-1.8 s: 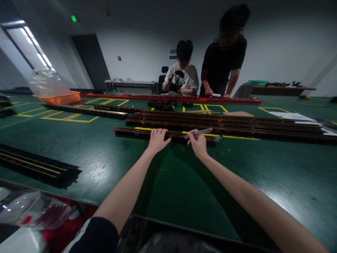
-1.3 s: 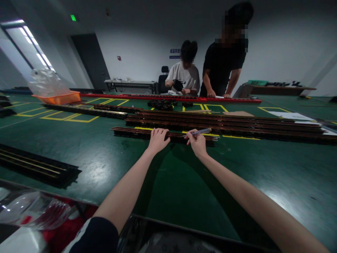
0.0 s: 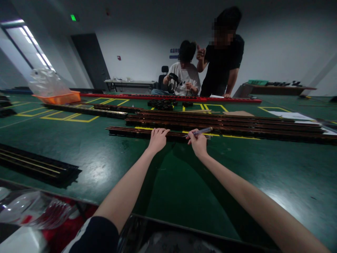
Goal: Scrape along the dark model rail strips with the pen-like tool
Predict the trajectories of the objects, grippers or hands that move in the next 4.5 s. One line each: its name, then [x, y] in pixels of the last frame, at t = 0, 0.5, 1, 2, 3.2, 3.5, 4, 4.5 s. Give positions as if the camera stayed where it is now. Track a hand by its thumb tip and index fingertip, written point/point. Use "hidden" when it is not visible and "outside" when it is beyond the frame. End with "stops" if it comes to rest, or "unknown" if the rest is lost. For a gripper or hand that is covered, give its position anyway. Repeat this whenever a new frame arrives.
short bundle of dark rail strips: [158, 134] [158, 134] [155, 134] [155, 134] [154, 134] [155, 134] [154, 134] [151, 133]
left hand: [163, 136]/[170, 130] [163, 137]/[169, 131] [162, 136]/[169, 131] [171, 137]/[167, 132] [171, 137]/[166, 132] [171, 137]/[166, 132] [170, 137]/[168, 132] [166, 136]/[169, 132]

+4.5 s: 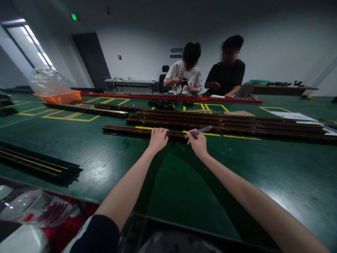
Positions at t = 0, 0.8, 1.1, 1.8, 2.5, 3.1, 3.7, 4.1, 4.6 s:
short bundle of dark rail strips: [151, 133] [149, 133] [149, 133] [148, 133] [148, 133] [146, 133] [146, 133] [145, 133] [142, 133]

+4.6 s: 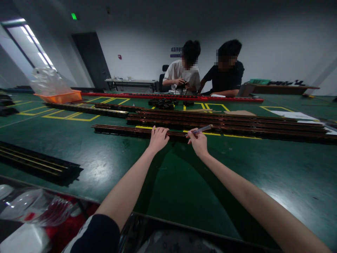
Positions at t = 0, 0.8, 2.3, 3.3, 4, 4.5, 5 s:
pen-like scraping tool: [201, 130] [202, 130] [209, 131] [189, 139] [191, 139] [188, 139] [188, 140]
short bundle of dark rail strips: [142, 133] [141, 133] [142, 133] [151, 135] [162, 135] [165, 135] [177, 137]
left hand: [167, 135]/[169, 130] [167, 135]/[169, 130] [161, 132]/[158, 129] [172, 135]/[169, 132] stops
right hand: [188, 131]/[188, 134] [190, 131]/[190, 134] [200, 129]/[197, 133] [183, 138]/[185, 137] [193, 141]/[189, 136] [186, 140]/[187, 137] [188, 140]/[187, 137]

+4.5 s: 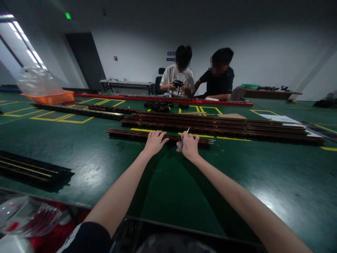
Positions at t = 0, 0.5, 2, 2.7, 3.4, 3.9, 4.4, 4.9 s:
pen-like scraping tool: [183, 141] [183, 142] [183, 142] [183, 142] [185, 141] [185, 141] [196, 132] [186, 126]
short bundle of dark rail strips: [160, 138] [172, 140] [194, 142] [204, 144] [214, 145] stops
left hand: [168, 138]/[166, 133] [167, 138]/[165, 133] [167, 138]/[165, 132] [167, 138]/[165, 132] [167, 138]/[166, 133] [168, 139]/[166, 133] [161, 133]/[163, 137] [161, 133]/[164, 136]
right hand: [180, 142]/[181, 139] [182, 142]/[181, 139] [183, 143]/[182, 139] [184, 144]/[182, 139] [185, 144]/[184, 138] [182, 142]/[184, 138] [191, 126]/[188, 127] [177, 126]/[177, 130]

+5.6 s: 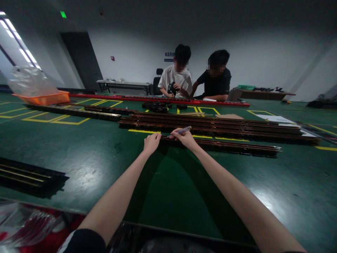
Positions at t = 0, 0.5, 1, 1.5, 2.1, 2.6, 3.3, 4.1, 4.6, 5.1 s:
pen-like scraping tool: [180, 132] [181, 132] [183, 130] [183, 131] [183, 130] [186, 129] [187, 128] [189, 128] [189, 128] [187, 129]
short bundle of dark rail strips: [214, 145] [215, 145] [215, 145] [215, 145] [216, 145] [214, 145] [213, 146] [211, 145] [210, 145] [207, 145]
left hand: [159, 134]/[162, 136] [160, 134]/[162, 137] [160, 134]/[162, 137] [159, 134]/[164, 134] [169, 141]/[165, 136] [167, 141]/[164, 136] [166, 141]/[163, 136] [164, 140]/[162, 135] [164, 140]/[162, 135] [162, 139]/[159, 134]
right hand: [172, 132]/[171, 134] [172, 131]/[171, 134] [174, 130]/[174, 135] [174, 129]/[174, 134] [174, 129]/[174, 134] [178, 128]/[177, 133] [179, 128]/[179, 134] [181, 126]/[180, 133] [181, 127]/[180, 133] [179, 129]/[178, 135]

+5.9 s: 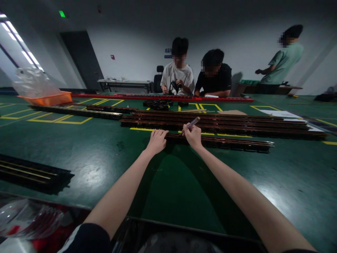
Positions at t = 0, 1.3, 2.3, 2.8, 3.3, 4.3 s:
short bundle of dark rail strips: [208, 142] [205, 142] [199, 141] [198, 141] [198, 141] [194, 140]

